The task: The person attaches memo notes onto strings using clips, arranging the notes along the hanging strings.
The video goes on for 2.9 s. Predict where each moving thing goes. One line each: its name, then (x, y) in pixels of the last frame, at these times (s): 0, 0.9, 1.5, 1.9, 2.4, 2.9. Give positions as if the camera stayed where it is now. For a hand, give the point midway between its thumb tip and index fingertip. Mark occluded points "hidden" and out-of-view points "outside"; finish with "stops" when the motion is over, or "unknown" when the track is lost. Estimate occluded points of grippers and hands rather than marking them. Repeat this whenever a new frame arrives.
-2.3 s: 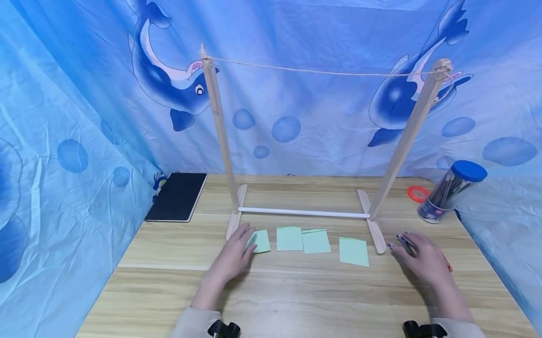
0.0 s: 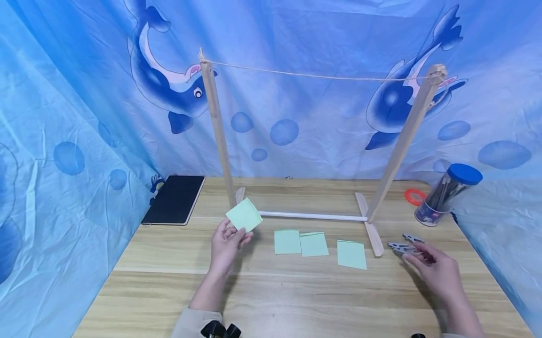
green memo note: (244, 216) (241, 191) (247, 163) (243, 145) (236, 123) (231, 107)
gray clothespin: (402, 248) (377, 206) (337, 164) (314, 131) (292, 83) (265, 43)
left hand: (236, 225) (239, 201) (242, 174) (236, 157) (230, 136) (226, 121)
right hand: (408, 252) (380, 207) (338, 160) (314, 126) (293, 72) (262, 29)

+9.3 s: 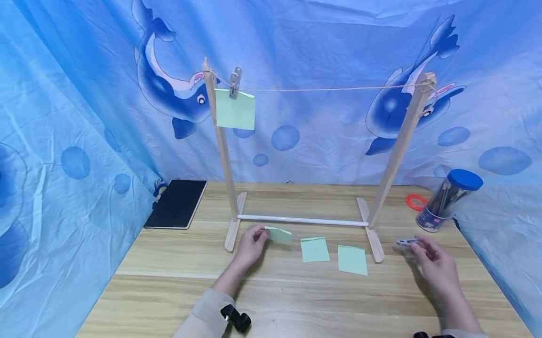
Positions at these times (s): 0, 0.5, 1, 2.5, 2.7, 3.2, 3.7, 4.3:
green memo note: (279, 236) (277, 222) (276, 193) (274, 134) (274, 131) (274, 125) (277, 122) (278, 122)
gray clothespin: (407, 243) (400, 233) (379, 215) (317, 93) (303, 78) (285, 76) (280, 88) (279, 92)
left hand: (265, 233) (261, 222) (262, 198) (256, 142) (255, 138) (256, 133) stops
right hand: (413, 242) (405, 233) (383, 214) (317, 83) (301, 64) (277, 56) (271, 68) (267, 77)

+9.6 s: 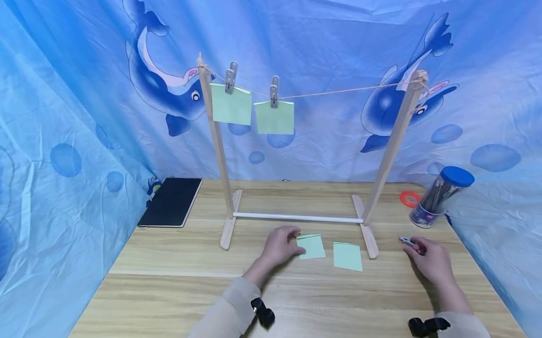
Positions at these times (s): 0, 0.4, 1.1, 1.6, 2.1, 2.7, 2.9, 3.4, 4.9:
green memo note: (311, 247) (310, 247) (306, 244) (299, 233) (297, 223) (299, 208) (300, 199) (303, 179) (318, 142)
gray clothespin: (409, 242) (411, 242) (410, 241) (409, 235) (411, 231) (413, 220) (412, 215) (416, 198) (421, 110)
left hand: (299, 242) (298, 246) (292, 241) (286, 229) (284, 228) (283, 212) (284, 204) (286, 187) (299, 151)
right hand: (406, 246) (411, 245) (417, 244) (415, 238) (419, 228) (417, 217) (416, 213) (420, 195) (423, 103)

